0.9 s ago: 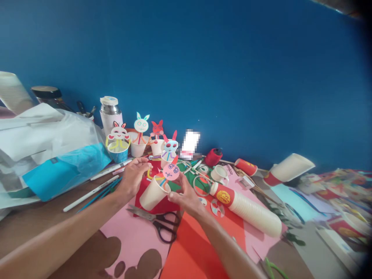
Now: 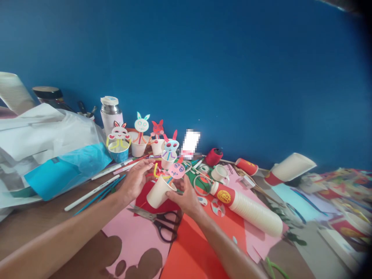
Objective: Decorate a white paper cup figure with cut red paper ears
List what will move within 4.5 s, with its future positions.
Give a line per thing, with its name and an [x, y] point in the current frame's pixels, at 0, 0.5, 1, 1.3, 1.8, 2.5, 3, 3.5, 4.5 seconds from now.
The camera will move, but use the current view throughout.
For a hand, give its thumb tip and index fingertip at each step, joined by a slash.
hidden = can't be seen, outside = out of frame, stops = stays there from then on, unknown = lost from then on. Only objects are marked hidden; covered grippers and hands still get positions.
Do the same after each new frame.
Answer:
white paper cup figure with pink face: [162, 188] [162, 190] [162, 189] [161, 190] [161, 190] [162, 190] [161, 190] [165, 185] [170, 182]
left hand: [154, 166]/[155, 161] [156, 165]/[157, 158] [157, 165]/[157, 160] [157, 167]/[156, 160] [157, 168]/[156, 165] [158, 167]/[158, 163] [158, 168]/[158, 162] [152, 164]/[156, 162] [169, 186]/[172, 177]
right hand: [167, 193]/[174, 177] [167, 194]/[173, 178] [167, 194]/[173, 178] [166, 195]/[173, 178] [166, 195]/[173, 177] [167, 194]/[175, 175] [167, 194]/[174, 175] [171, 190]/[178, 173] [176, 186]/[186, 164]

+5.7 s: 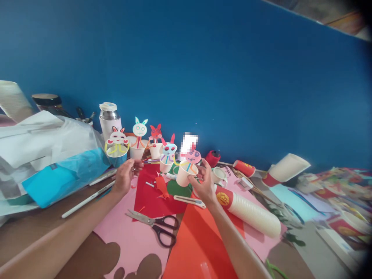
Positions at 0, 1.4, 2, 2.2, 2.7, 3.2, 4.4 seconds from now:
white paper cup figure with pink face: [187, 170] [199, 162] [215, 158] [201, 160] [190, 159] [183, 161] [127, 171]
left hand: [133, 160]/[140, 162] [135, 159]/[137, 162] [138, 160]/[139, 163] [137, 161]/[139, 164] [138, 161]/[139, 164] [129, 152]/[132, 154] [92, 134]/[104, 137]
right hand: [190, 177]/[203, 160] [202, 166]/[215, 158] [217, 162]/[233, 156] [205, 162]/[217, 154] [193, 162]/[205, 153] [188, 168]/[202, 153] [132, 178]/[140, 156]

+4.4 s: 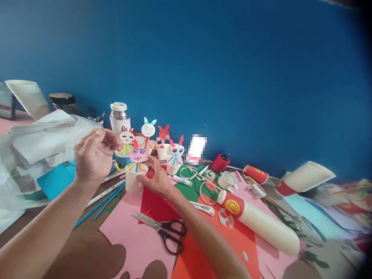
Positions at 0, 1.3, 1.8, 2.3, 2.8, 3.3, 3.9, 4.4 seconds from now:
small piece of red paper: [170, 188] [170, 188] [170, 188] [170, 188] [174, 192] [174, 178] [168, 182] [151, 171]
left hand: [103, 134]/[114, 137] [100, 132]/[111, 135] [99, 132]/[112, 135] [168, 180]/[170, 188] [167, 182]/[168, 187] [163, 178]/[164, 172] [175, 193]/[174, 195] [162, 177]/[160, 181]
right hand: [140, 178]/[148, 157] [132, 170]/[143, 154] [144, 183]/[152, 165] [181, 189]/[179, 192] [174, 196]/[176, 193] [181, 186]/[181, 186] [174, 191]/[175, 194] [176, 211]/[174, 210]

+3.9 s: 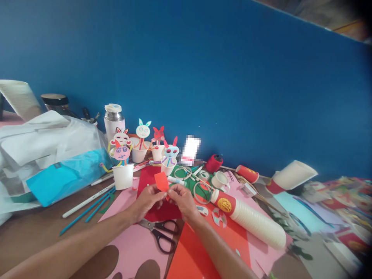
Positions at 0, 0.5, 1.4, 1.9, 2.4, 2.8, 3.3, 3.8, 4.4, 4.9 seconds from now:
small piece of red paper: [162, 182] [145, 171] [140, 175] [138, 173] [141, 178] [140, 178] [143, 179] stops
black-handled scissors: [155, 227] [155, 227] [169, 224] [185, 204] [172, 198] [165, 201] stops
left hand: [169, 193]/[168, 194] [156, 177]/[154, 182] [154, 176]/[154, 178] [152, 173]/[149, 177] [154, 176]/[155, 176] [155, 175]/[154, 178] [159, 176]/[159, 178] [160, 178]/[160, 181] stops
right hand: [168, 191]/[169, 194] [170, 210]/[168, 210] [178, 239]/[177, 229] [190, 212]/[181, 202] [176, 207]/[171, 206] [159, 211]/[163, 205] [161, 206]/[160, 200] stops

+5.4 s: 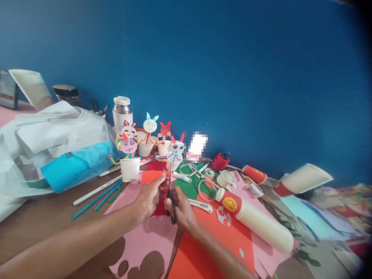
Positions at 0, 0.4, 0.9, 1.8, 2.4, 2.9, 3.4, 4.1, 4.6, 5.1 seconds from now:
small piece of red paper: [152, 176] [152, 176] [151, 176] [151, 172] [150, 170] [156, 162] [157, 162] [161, 164] stops

